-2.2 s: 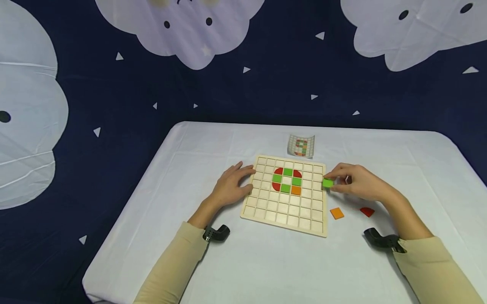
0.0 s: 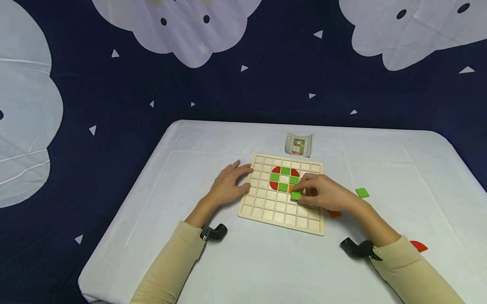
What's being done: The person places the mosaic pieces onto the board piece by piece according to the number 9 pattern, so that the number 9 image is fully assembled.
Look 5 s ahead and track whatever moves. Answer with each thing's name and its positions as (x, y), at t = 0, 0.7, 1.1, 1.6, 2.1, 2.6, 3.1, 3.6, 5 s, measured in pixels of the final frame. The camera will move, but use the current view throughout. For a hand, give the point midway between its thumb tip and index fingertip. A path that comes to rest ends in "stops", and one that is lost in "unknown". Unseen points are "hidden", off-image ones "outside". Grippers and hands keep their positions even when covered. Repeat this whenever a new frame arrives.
right hand: (296, 197) (293, 200) (293, 200) (294, 200) (304, 196) (321, 193) (340, 193) (352, 195) (365, 194)

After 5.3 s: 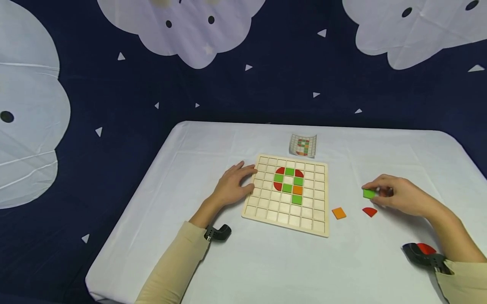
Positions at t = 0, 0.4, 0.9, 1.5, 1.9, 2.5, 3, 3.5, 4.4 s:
green square tile: (370, 193) (366, 193) (358, 192) (347, 192) (339, 190) (327, 189) (319, 193) (310, 196) (301, 201)
right hand: (369, 195) (366, 195) (358, 194) (347, 192) (339, 192) (326, 191) (319, 194) (310, 197) (300, 203)

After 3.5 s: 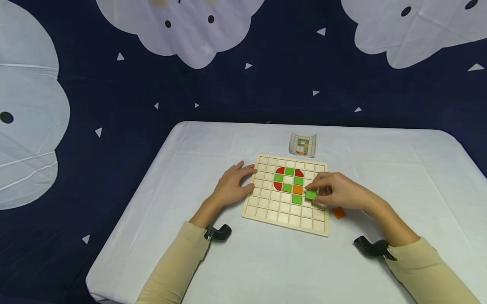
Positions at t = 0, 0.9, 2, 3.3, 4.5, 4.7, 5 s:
green square tile: (310, 195) (301, 200) (295, 209) stops
right hand: (311, 197) (300, 203) (295, 212) (321, 206) (358, 202) (363, 203) (374, 205)

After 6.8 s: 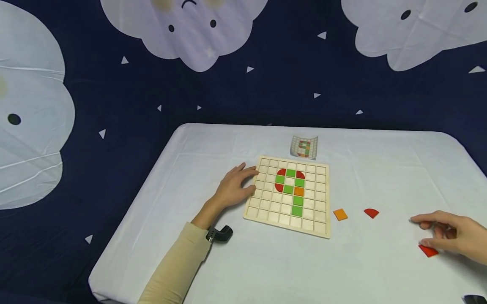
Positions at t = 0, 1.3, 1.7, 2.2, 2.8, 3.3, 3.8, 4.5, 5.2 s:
red quarter-circle tile: (428, 250) (414, 228) (413, 230) (407, 226) (404, 226) (403, 226) (400, 226) (387, 214) (364, 206)
right hand: (417, 232) (412, 229) (411, 230) (406, 226) (404, 227) (402, 228) (399, 228) (386, 216) (362, 209)

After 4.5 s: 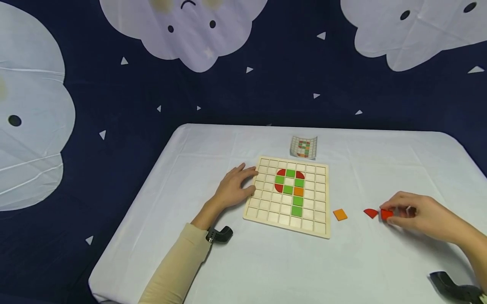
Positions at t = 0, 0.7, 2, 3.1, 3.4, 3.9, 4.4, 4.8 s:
red quarter-circle tile: (387, 215) (363, 207) (333, 203) (315, 204) (311, 205) (304, 208) (297, 215) (296, 217)
right hand: (385, 216) (361, 209) (332, 204) (313, 206) (309, 207) (303, 211) (296, 217) (294, 221)

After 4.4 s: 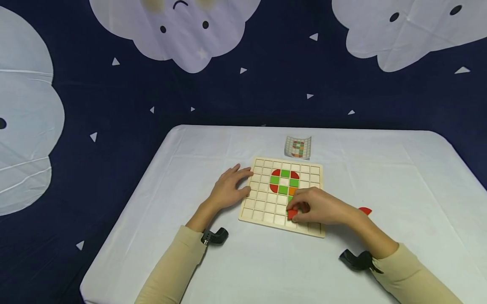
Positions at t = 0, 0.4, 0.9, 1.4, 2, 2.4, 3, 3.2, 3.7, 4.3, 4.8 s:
right hand: (292, 217) (289, 221) (289, 222) (291, 223) (301, 209) (311, 204) (334, 202) (338, 202) (348, 201) (359, 207) (355, 209)

